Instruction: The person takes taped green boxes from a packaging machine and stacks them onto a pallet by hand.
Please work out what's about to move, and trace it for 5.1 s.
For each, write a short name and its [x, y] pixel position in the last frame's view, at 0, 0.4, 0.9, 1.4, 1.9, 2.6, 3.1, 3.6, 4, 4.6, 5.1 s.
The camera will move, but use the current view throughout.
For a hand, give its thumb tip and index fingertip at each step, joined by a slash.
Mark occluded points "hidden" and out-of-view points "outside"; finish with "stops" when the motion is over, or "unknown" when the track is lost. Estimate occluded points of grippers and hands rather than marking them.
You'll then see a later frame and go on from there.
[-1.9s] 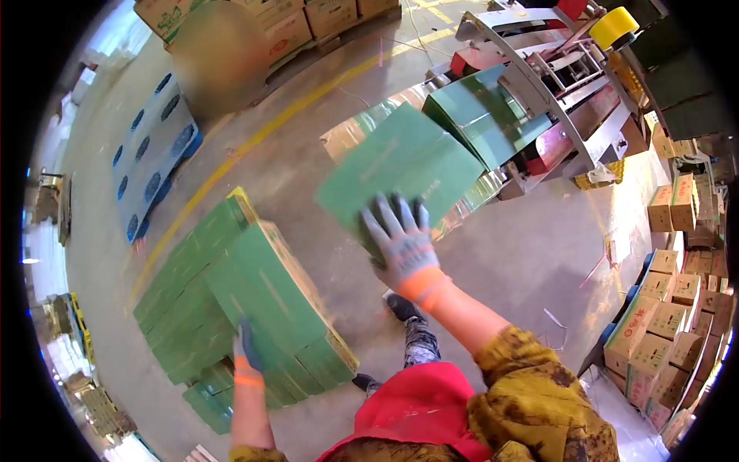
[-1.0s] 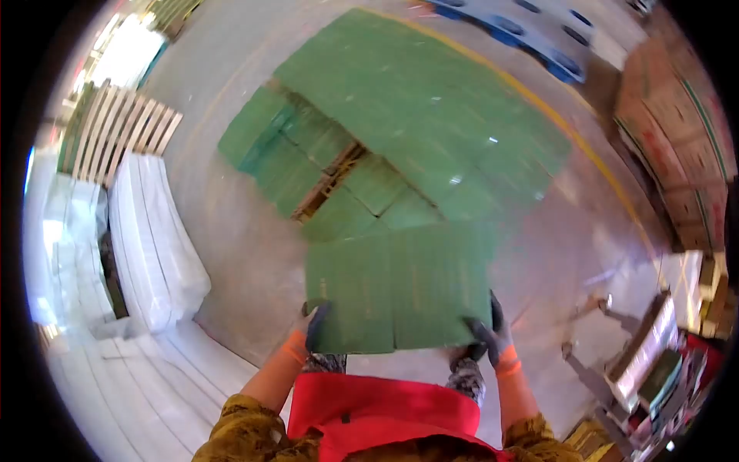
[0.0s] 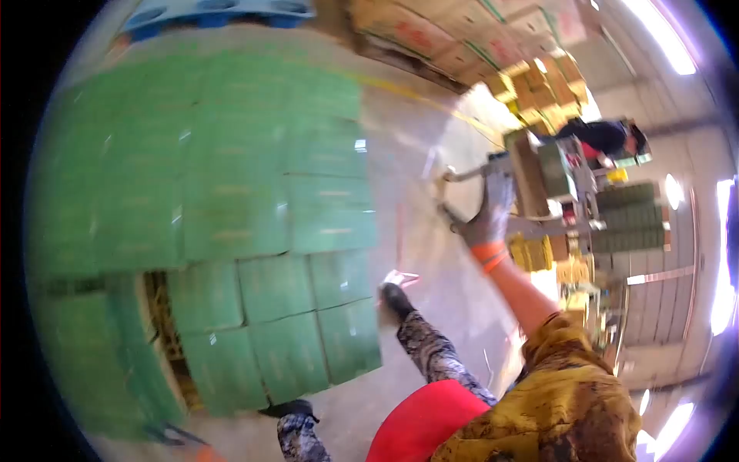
green taped box: hidden [574, 171] [571, 188] [562, 178] [504, 305] [185, 403] [195, 404] stops
green taped box: hidden hidden [575, 177] [561, 209] [507, 250] [154, 324] [163, 333] stops
green taped box: hidden hidden hidden [585, 180] hidden hidden hidden [575, 179] [548, 193] [552, 184] [434, 371]
green taped box: hidden hidden hidden hidden hidden hidden hidden [598, 174] [596, 177] [577, 214] [483, 280]
left hand: [171, 409]/[162, 404] [501, 154]/[482, 152] [568, 189]/[557, 189] [561, 169]/[550, 169] [476, 356]/[440, 347] [223, 423]/[215, 420] [241, 410]/[234, 403] [527, 161]/[508, 160] [553, 194]/[539, 187] [557, 188]/[546, 176] [430, 411]/[405, 413]
right hand: [440, 213]/[478, 173] [561, 202]/[573, 182] [571, 200]/[580, 185] [584, 234]/[576, 227] [556, 266]/[540, 250] [166, 296]/[155, 276] [335, 276]/[333, 235] [571, 207]/[579, 188] [582, 188]/[591, 177] [585, 231]/[578, 225] [507, 266]/[484, 242]

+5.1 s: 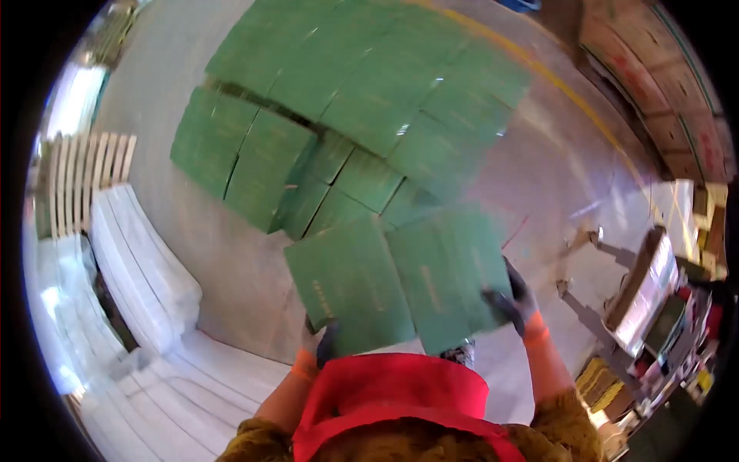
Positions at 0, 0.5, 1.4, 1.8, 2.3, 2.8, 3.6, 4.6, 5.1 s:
green taped box: [350, 286] [303, 228] hidden hidden hidden hidden [302, 229] stops
green taped box: [453, 275] [326, 178] hidden hidden hidden hidden [328, 174] stops
green taped box: hidden hidden [681, 320] [657, 336] [655, 265] [621, 318] [361, 269] [368, 271] [368, 271]
green taped box: hidden hidden hidden [692, 353] [671, 363] [635, 357] [395, 222] [400, 218] [400, 218]
left hand: [331, 323]/[322, 305] [311, 261]/[307, 259] [554, 243]/[548, 224] [637, 327]/[632, 309] [662, 270]/[654, 259] [589, 338]/[587, 313] [366, 298]/[362, 292] [369, 300]/[368, 299] [384, 355]/[383, 348]
right hand: [493, 296]/[501, 260] [355, 168]/[354, 151] [659, 328]/[679, 336] [638, 390]/[659, 372] [640, 386]/[660, 373] [636, 387]/[641, 372] [429, 220]/[427, 200] [437, 278]/[437, 253] [542, 392]/[544, 382]

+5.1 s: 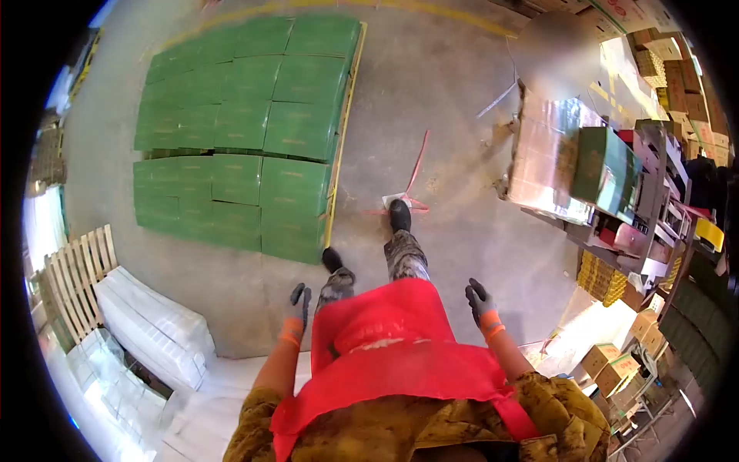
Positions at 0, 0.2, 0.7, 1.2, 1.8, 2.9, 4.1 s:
left hand: [303, 291]/[304, 286] [294, 307]/[297, 303] [281, 310]/[283, 303] [289, 318]/[290, 312] [239, 313]/[238, 310] [154, 222]/[152, 228] [165, 251]/[164, 252]
right hand: [468, 289]/[471, 278] [487, 313]/[486, 307] [560, 331]/[560, 325] [584, 327]/[586, 321] [459, 254]/[471, 236] [152, 162]/[148, 151] [187, 246]/[186, 230]

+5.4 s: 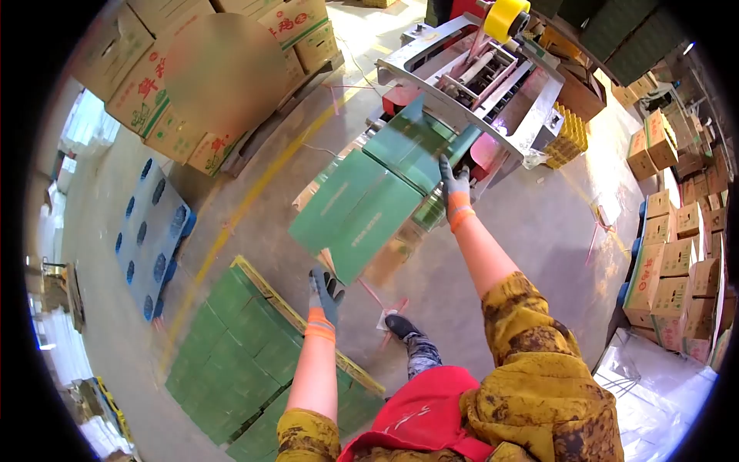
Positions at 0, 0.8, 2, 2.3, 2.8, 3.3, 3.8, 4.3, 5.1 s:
green taped box: [356, 216] [302, 280] [268, 456] outside outside outside stops
green taped box: [418, 144] [373, 194] [236, 404] [229, 446] [221, 450] stops
green taped box: hidden hidden hidden hidden hidden hidden hidden [293, 289] [337, 214]
left hand: [315, 270]/[317, 268] [291, 316]/[279, 312] outside outside outside outside outside [290, 404]/[294, 395] [325, 249]/[321, 242]
right hand: [440, 160]/[461, 166] [396, 198]/[401, 201] [245, 415]/[247, 407] [232, 451]/[236, 446] [223, 456]/[224, 448] [227, 457]/[228, 451] [249, 461]/[251, 455] [285, 396]/[285, 384] [436, 156]/[432, 162]

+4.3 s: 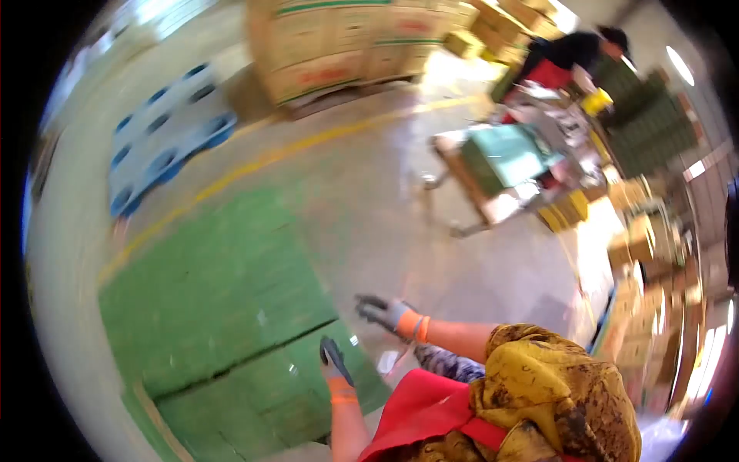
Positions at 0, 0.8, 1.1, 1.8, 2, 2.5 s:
green taped box: [503, 158] [523, 138] [492, 151] outside outside [193, 457]
green taped box: hidden [529, 143] [521, 149] [208, 387] [177, 410] [160, 411]
left hand: [325, 349]/[326, 341] [491, 162]/[477, 162] [456, 180]/[442, 177] outside outside outside
right hand: [368, 314]/[364, 302] [540, 154]/[531, 160] [533, 163]/[525, 168] [223, 398]/[233, 381] [185, 419]/[193, 404] [167, 417]/[175, 409]

